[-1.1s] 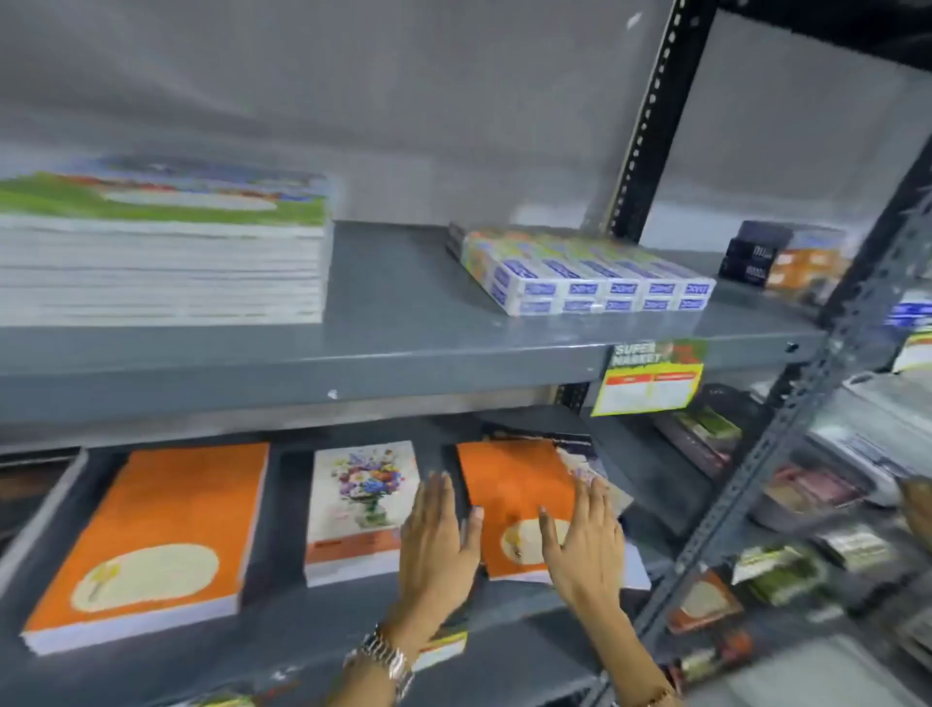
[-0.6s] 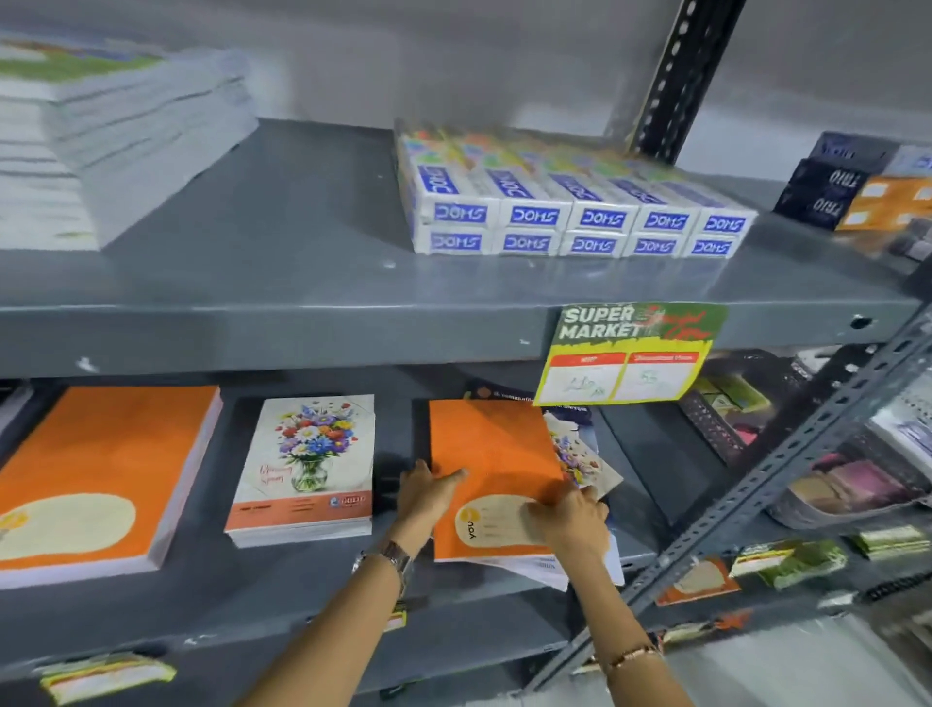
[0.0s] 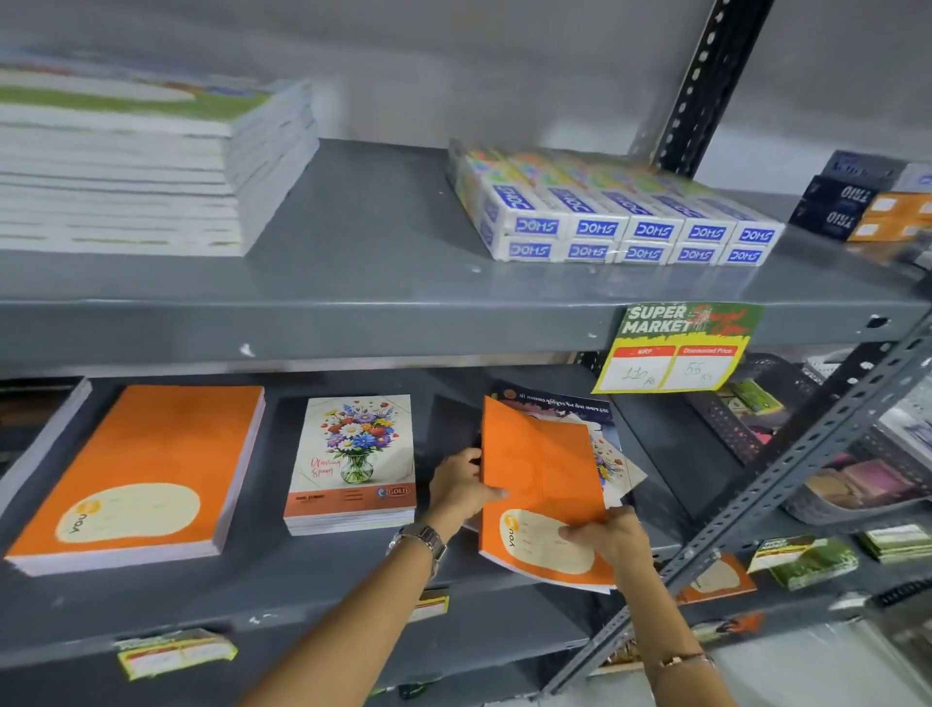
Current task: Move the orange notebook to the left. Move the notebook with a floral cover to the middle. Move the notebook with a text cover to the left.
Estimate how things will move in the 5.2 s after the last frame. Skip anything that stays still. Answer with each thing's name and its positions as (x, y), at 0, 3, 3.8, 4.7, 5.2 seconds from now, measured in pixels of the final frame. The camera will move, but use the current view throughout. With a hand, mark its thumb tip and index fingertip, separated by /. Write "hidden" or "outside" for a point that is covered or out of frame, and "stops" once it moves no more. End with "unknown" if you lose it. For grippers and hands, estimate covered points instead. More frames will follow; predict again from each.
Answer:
orange notebook: (545, 493) (168, 457) stops
floral cover notebook: (616, 466) (546, 475) (385, 447) stops
"Present is a gift" text cover notebook: (575, 411) (575, 411) (575, 411) (564, 469) (560, 468)
left hand: (510, 494)/(480, 454) (300, 581)/(253, 553) (296, 580)/(254, 552) (540, 506)/(493, 464) (524, 493)/(503, 452)
right hand: (551, 533)/(600, 515) (569, 503)/(594, 496) (424, 459)/(439, 452) (596, 509)/(636, 500) (590, 515)/(612, 508)

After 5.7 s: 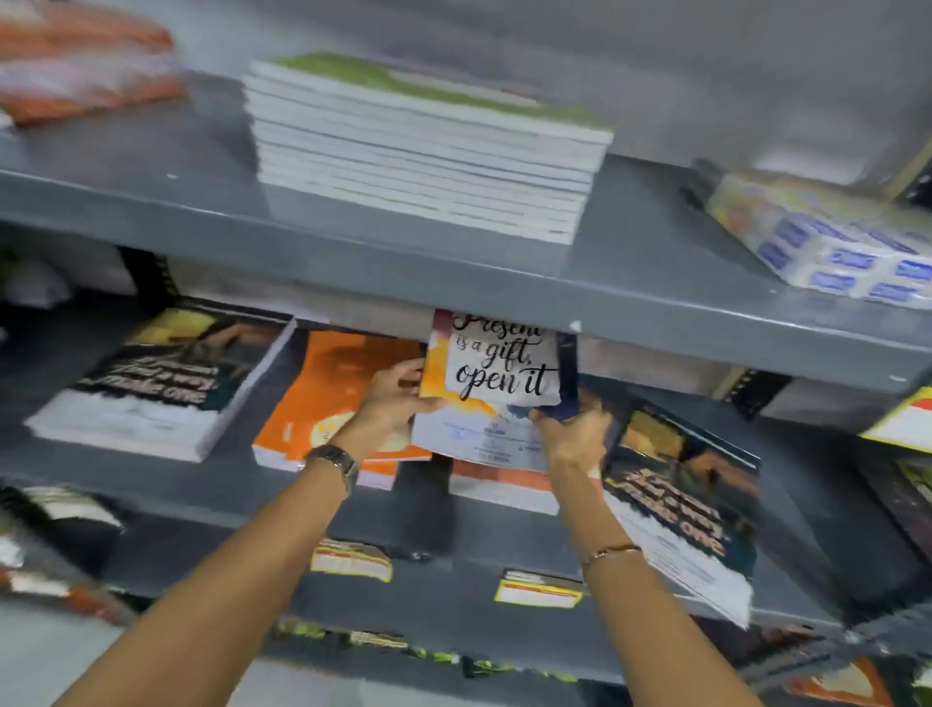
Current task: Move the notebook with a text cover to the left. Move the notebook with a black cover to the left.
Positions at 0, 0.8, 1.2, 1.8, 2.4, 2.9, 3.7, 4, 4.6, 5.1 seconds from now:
"Present is a gift" text cover notebook: (498, 379) (228, 394) (226, 394) (217, 354) (217, 354) (217, 354) (217, 354) (217, 354) hidden hidden
black "find a way" cover notebook: (684, 503) (684, 503) (684, 503) (684, 503) (672, 514) (716, 534) (317, 352) (212, 356) (196, 373) (172, 371)
left hand: (444, 406)/(430, 363) (115, 408)/(112, 395) (209, 362)/(188, 337) (666, 470)/(655, 433) (674, 556)/(610, 481) (713, 586)/(645, 502) (268, 404)/(243, 380) (151, 396)/(131, 370) (116, 464)/(69, 370) (37, 429)/outside
right hand: (523, 409)/(569, 405) (229, 387)/(262, 364) (292, 359)/(330, 353) (710, 520)/(750, 545) (731, 595)/(775, 622) (804, 616)/(833, 608) (369, 386)/(386, 373) (250, 373)/(272, 367) (252, 387)/(263, 388) (199, 401)/(220, 404)

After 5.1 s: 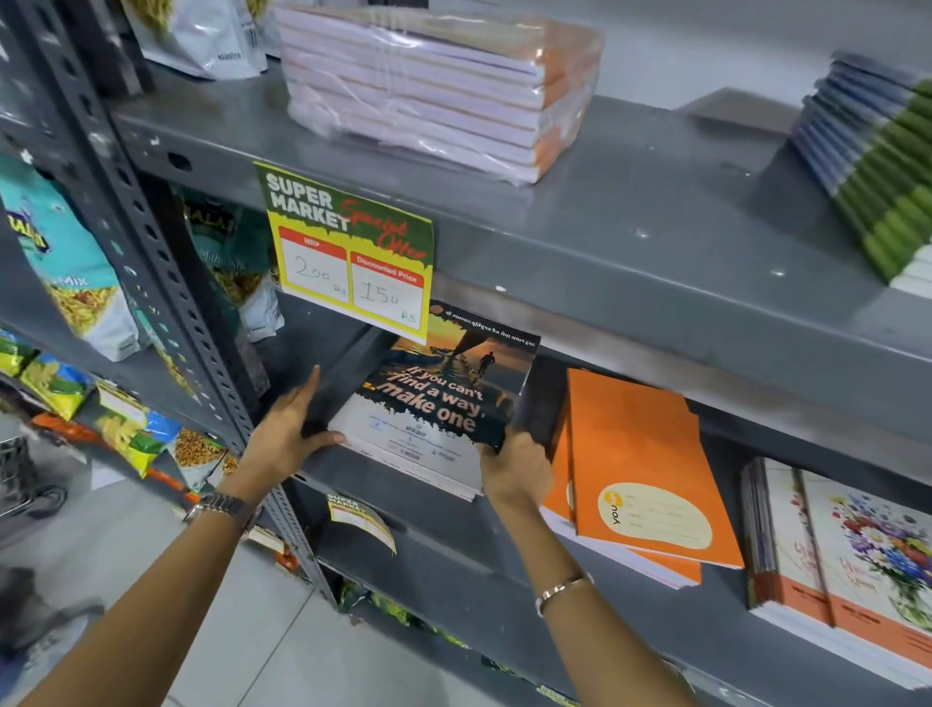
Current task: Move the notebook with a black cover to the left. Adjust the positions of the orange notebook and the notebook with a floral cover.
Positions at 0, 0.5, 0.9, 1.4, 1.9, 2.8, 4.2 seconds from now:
floral cover notebook: (881, 561) (881, 561) (881, 561) (881, 561) (881, 561) (881, 561) (855, 554)
left hand: (344, 440)/(315, 367) (351, 398)/(347, 398) (359, 400)/(359, 398) (444, 395)/(421, 361) (588, 447)/(578, 420) (600, 440)/(581, 413) (837, 575)/(774, 509)
right hand: (486, 441)/(500, 444) (505, 457)/(504, 425) (489, 457)/(504, 423) (606, 453)/(630, 428) (716, 541)/(707, 509) (695, 547)/(704, 534) outside

